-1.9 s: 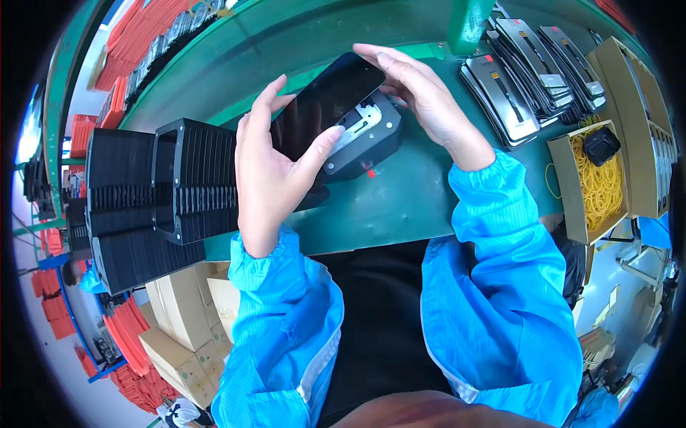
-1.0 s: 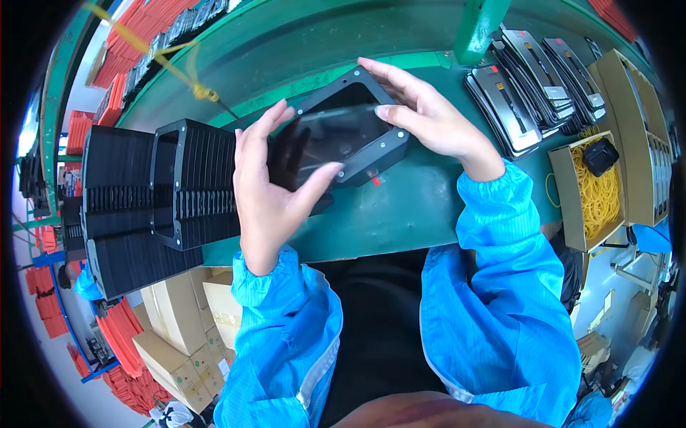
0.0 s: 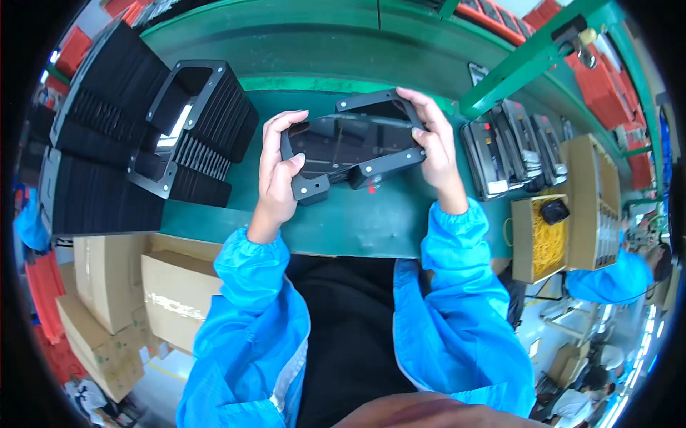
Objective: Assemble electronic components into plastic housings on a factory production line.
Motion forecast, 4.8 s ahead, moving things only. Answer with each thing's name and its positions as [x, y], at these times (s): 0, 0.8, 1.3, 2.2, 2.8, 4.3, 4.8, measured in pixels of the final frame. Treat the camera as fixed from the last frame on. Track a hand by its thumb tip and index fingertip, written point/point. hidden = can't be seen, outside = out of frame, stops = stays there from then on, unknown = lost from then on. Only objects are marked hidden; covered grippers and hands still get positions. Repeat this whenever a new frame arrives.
black phone screen panel: [352, 141] [349, 138] [355, 133] [171, 118] stops
black plastic holder tray: [352, 144] [349, 143] [352, 138] [174, 122] stops
left hand: [299, 161]/[303, 116] [311, 165]/[323, 142] [333, 194]/[323, 133] [250, 184]/[236, 119] [316, 76]/[340, 98] [326, 89]/[334, 100] [327, 90]/[334, 100]
right hand: [421, 133]/[404, 94] [372, 191]/[389, 211] [388, 159]/[375, 210] [508, 37]/[481, 54] [442, 33]/[435, 43] [383, 59]/[396, 76] [384, 59]/[396, 76]

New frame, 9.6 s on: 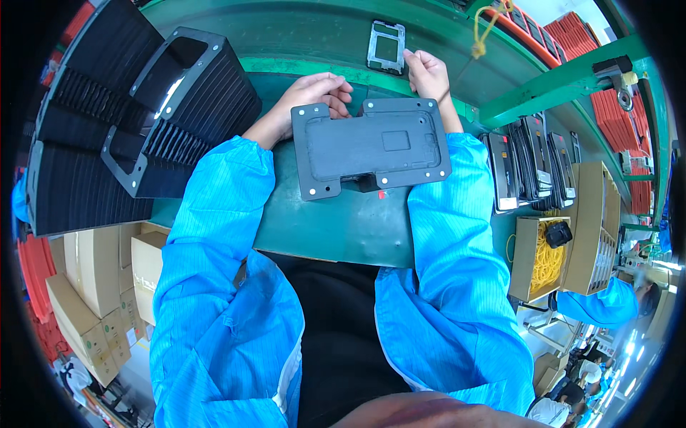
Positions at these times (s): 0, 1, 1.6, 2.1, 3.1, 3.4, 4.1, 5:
silver metal phone frame: [386, 47] [386, 47] [345, 40] [431, 58] [352, 158] [373, 152] [407, 149] [407, 149]
black phone screen panel: [502, 171] [502, 171] [502, 171] [502, 171] [502, 171] [502, 171] [498, 192] [375, 234]
left hand: [341, 77]/[347, 90] [341, 77]/[348, 89] [353, 83]/[359, 94] [350, 79]/[356, 89] [322, 192]/[297, 147] [354, 198]/[330, 146] [391, 281]/[398, 244] [365, 290]/[378, 221]

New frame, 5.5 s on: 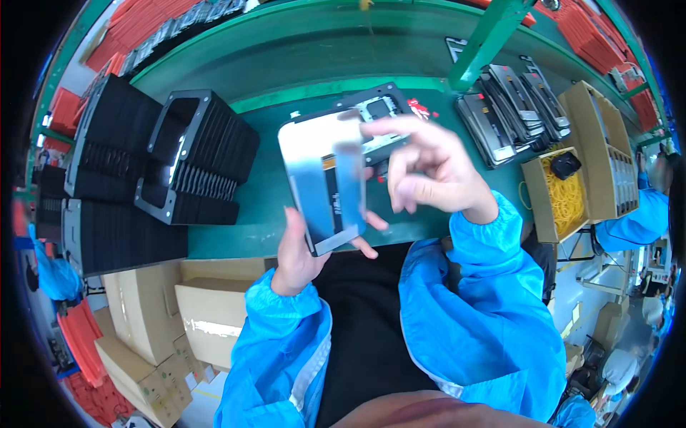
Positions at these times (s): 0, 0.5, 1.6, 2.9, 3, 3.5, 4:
black plastic holder tray: [370, 120] [370, 120] [370, 120] [351, 139] [350, 139] [329, 139] [326, 147]
thin pick tool on yellow elastic cord: [354, 49] [354, 49] [354, 49] [354, 49] [354, 49] [288, 182] [364, 207]
black phone screen panel: [325, 182] [341, 129] [372, 129] [348, 137] [347, 137] [329, 133] [325, 144]
left hand: [280, 203]/[347, 169] [330, 170]/[297, 106] [356, 161]/[330, 94] [305, 161]/[301, 126] [304, 161]/[301, 125] [312, 156]/[320, 128] [330, 183]/[323, 142]
right hand: [402, 165]/[390, 156] [429, 84]/[413, 86] [394, 122]/[385, 81] [403, 126]/[383, 98] [405, 120]/[384, 96] [297, 171]/[322, 197] [370, 213]/[362, 217]

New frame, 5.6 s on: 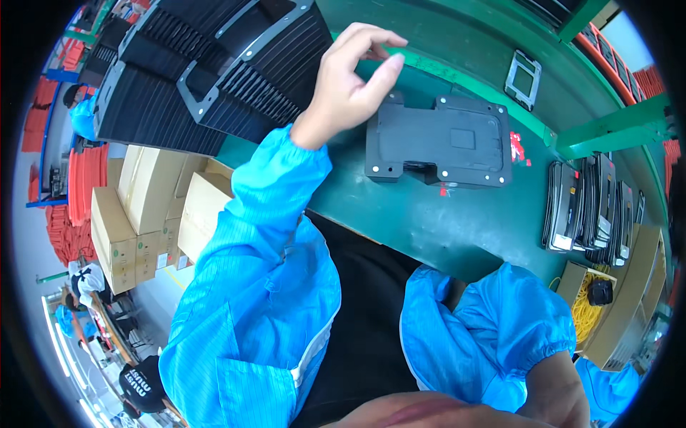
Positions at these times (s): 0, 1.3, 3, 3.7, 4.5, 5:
left hand: [390, 63]/[394, 46] [372, 53]/[411, 85] stops

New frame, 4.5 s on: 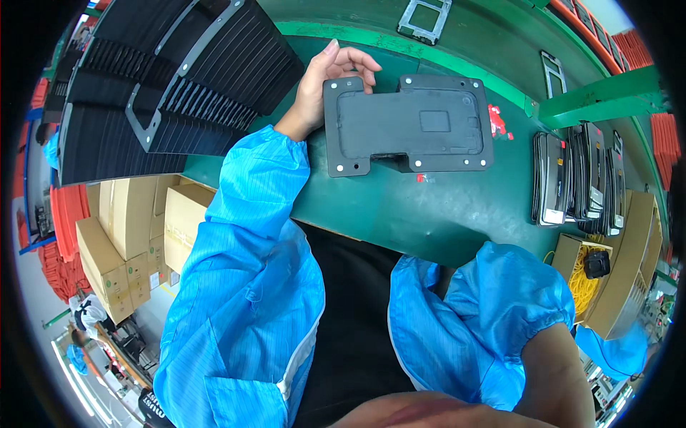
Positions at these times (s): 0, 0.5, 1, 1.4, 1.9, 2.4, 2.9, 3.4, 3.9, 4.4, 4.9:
silver metal phone frame: [424, 17] [424, 17] [424, 17] [395, 13] [404, 16] [508, 50] [400, 118] [400, 121] [418, 127] stops
black phone screen panel: [550, 179] [550, 179] [550, 179] [550, 179] [550, 179] [550, 179] [550, 179] [550, 179] [552, 179] [395, 254] [417, 288]

